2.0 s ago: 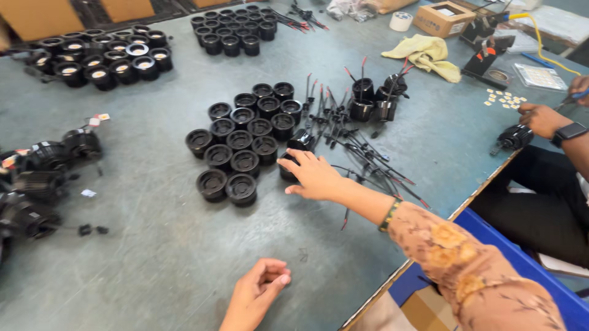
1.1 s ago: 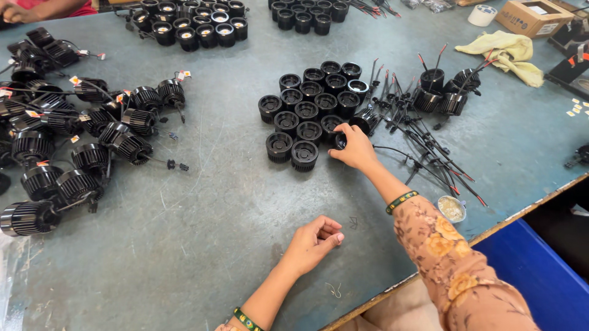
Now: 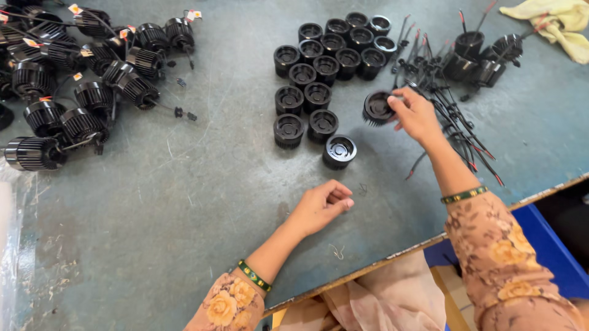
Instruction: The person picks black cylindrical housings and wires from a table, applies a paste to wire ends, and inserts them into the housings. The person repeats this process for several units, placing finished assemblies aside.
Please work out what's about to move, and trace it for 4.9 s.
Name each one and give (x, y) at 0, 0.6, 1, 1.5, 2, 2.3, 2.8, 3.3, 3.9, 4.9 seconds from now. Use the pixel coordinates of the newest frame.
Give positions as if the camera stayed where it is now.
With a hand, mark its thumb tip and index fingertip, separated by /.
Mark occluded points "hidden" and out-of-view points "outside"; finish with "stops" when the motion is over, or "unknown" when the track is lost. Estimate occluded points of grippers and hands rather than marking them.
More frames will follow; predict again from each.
black finned cylindrical housing: (378, 108) (376, 159) stops
black wire with red tip and connector: (437, 132) (437, 132) (437, 132) (409, 127) (379, 214) (376, 228) (381, 224) (396, 213) (382, 231) (376, 251)
left hand: (350, 204)/(348, 196) (305, 183)/(304, 174) (375, 186)/(375, 177) (394, 118)/(398, 114) (353, 220)/(364, 215) (354, 242)/(367, 239) (360, 235)/(370, 247) (351, 189)/(348, 174) (367, 192)/(368, 188) (371, 202)/(370, 196)
right hand: (388, 100)/(387, 96) (402, 188)/(398, 196) (377, 210)/(382, 222) (376, 203)/(381, 216) (388, 205)/(381, 203) (370, 214)/(361, 211) (387, 211)/(380, 208) (393, 198)/(388, 196) (371, 215)/(365, 213) (368, 221)/(371, 224)

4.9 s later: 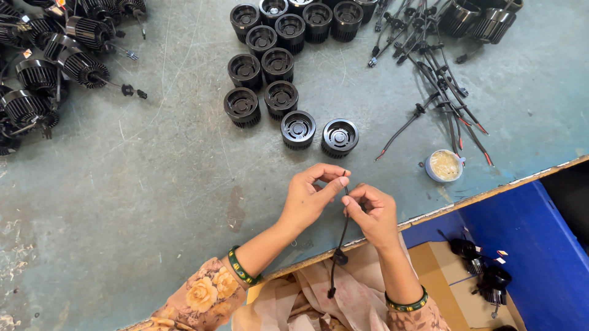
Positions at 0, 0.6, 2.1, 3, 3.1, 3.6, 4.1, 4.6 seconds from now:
black wire with red tip and connector: (343, 234) (347, 234) (579, 175) (549, 180) (548, 182) (539, 194) (538, 198) (537, 202)
left hand: (344, 181)/(346, 174) (339, 175)/(331, 154) (321, 158)/(316, 140) (322, 163)/(319, 148) stops
right hand: (346, 200)/(349, 203) (345, 197)/(343, 201) (479, 175)/(476, 171) (467, 177)/(468, 174) (466, 178)/(468, 175) (470, 184)/(470, 179) (470, 187)/(471, 181) (473, 186)/(478, 182)

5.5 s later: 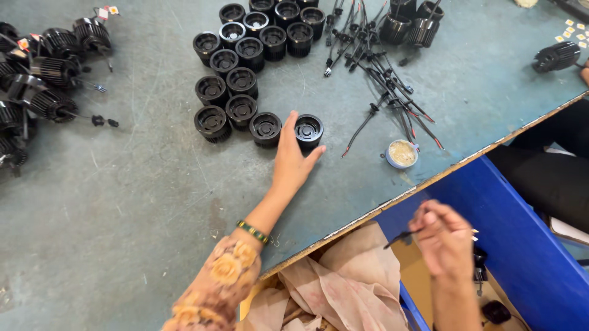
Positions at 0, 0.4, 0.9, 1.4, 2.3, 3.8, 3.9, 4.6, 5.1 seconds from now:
black finned cylindrical housing: (308, 131) (308, 170) (292, 179) (296, 182) (320, 209) (320, 211) (322, 212) (317, 208) (318, 207)
black wire with red tip and connector: (412, 232) (367, 242) (347, 222) (345, 223) hidden (349, 250) (350, 252) (352, 247) hidden
left hand: (322, 146)/(292, 112) (298, 153)/(313, 156) (267, 167)/(303, 170) (274, 172)/(303, 170) (346, 238)/(318, 184) (346, 235)/(319, 185) (346, 236)/(320, 186) (343, 232)/(315, 181) (341, 233)/(316, 181)
right hand: (430, 218)/(428, 207) (366, 236)/(365, 227) (325, 210)/(329, 203) (328, 212)/(330, 203) (343, 217)/(342, 212) (341, 223)/(338, 211) (340, 222)/(337, 209) (341, 213)/(338, 207) (345, 214)/(345, 206)

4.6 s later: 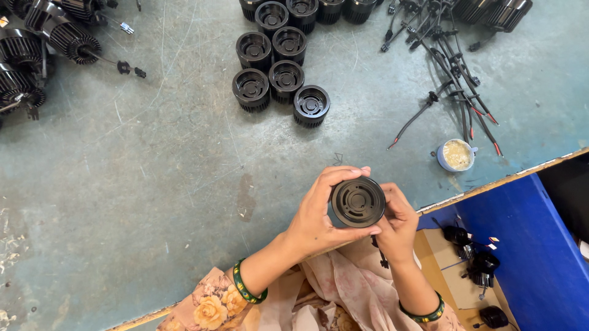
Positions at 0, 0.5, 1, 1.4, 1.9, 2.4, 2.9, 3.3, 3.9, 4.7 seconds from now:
black wire with red tip and connector: (375, 242) hidden hidden hidden hidden hidden (363, 243) hidden hidden (362, 212)
left hand: (377, 230)/(358, 172) (375, 230)/(359, 172) (375, 230)/(357, 170) (377, 230)/(360, 171) (378, 232)/(363, 172) (379, 237)/(369, 176) (374, 226)/(358, 166) (379, 233)/(364, 170) (378, 234)/(364, 171) (368, 225)/(359, 192)
right hand: (368, 204)/(367, 198) (373, 206)/(374, 198) (364, 208)/(363, 190) (367, 206)/(366, 195) (366, 209)/(366, 191) (368, 216)/(365, 207) (368, 223)/(365, 198) (368, 220)/(371, 200) (373, 209)/(380, 198) (364, 217)/(359, 211)

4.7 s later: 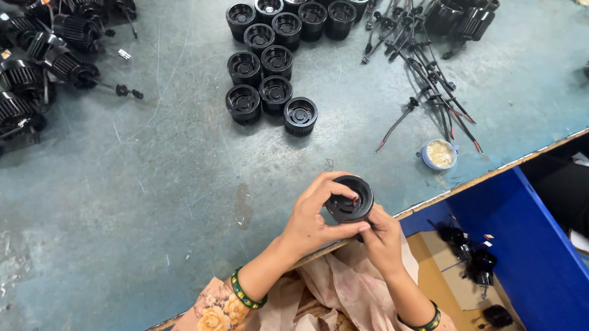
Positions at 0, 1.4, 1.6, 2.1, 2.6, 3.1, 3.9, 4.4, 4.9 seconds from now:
black finned cylindrical housing: (349, 200) (349, 194) (348, 192) (354, 200) (355, 201) (352, 201) (414, 143) (504, 47) (490, 51)
black wire with red tip and connector: (357, 216) (357, 226) (359, 226) (349, 237) (376, 202) (383, 203) (436, 131) (509, 42) (505, 38)
left hand: (362, 226)/(351, 195) (356, 217)/(354, 194) (356, 213)/(353, 192) (365, 221)/(362, 183) (372, 224)/(361, 181) (370, 226)/(353, 173) (346, 195)/(332, 161) (339, 208)/(336, 192) (340, 204)/(336, 188)
right hand: (360, 220)/(354, 215) (362, 211)/(367, 192) (364, 202)/(367, 192) (375, 206)/(375, 204) (428, 196)/(425, 206) (374, 209)/(369, 181) (440, 128)/(442, 133) (513, 30)/(516, 34) (519, 60)/(521, 63)

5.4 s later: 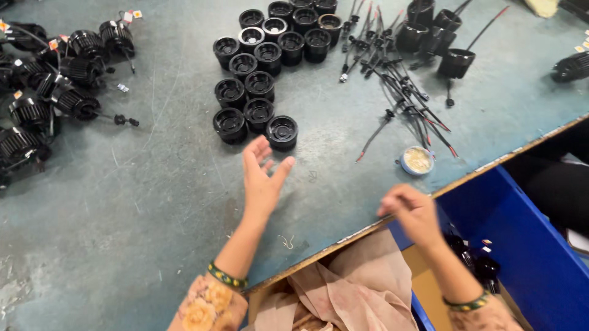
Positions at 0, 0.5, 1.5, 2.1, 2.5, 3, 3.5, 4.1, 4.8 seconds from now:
black finned cylindrical housing: (282, 132) (287, 148) (292, 186) stops
black wire with red tip and connector: (383, 124) (383, 124) (374, 87) (339, 240) (332, 241) (334, 251) (328, 251) (322, 248) (330, 239)
left hand: (290, 161)/(262, 139) (301, 156)/(275, 131) (285, 181)/(259, 151) (319, 220)/(316, 207) (318, 219)/(316, 214) (315, 218)/(318, 214) (318, 220)/(319, 217) (314, 216)/(316, 212) (315, 217)/(315, 212)
right hand: (389, 198)/(388, 203) (353, 204)/(354, 206) (370, 60)/(373, 56) (335, 226)/(332, 217) (327, 233)/(326, 228) (332, 234)/(328, 231) (330, 237)/(326, 232) (329, 240)/(326, 238) (339, 222)/(337, 220)

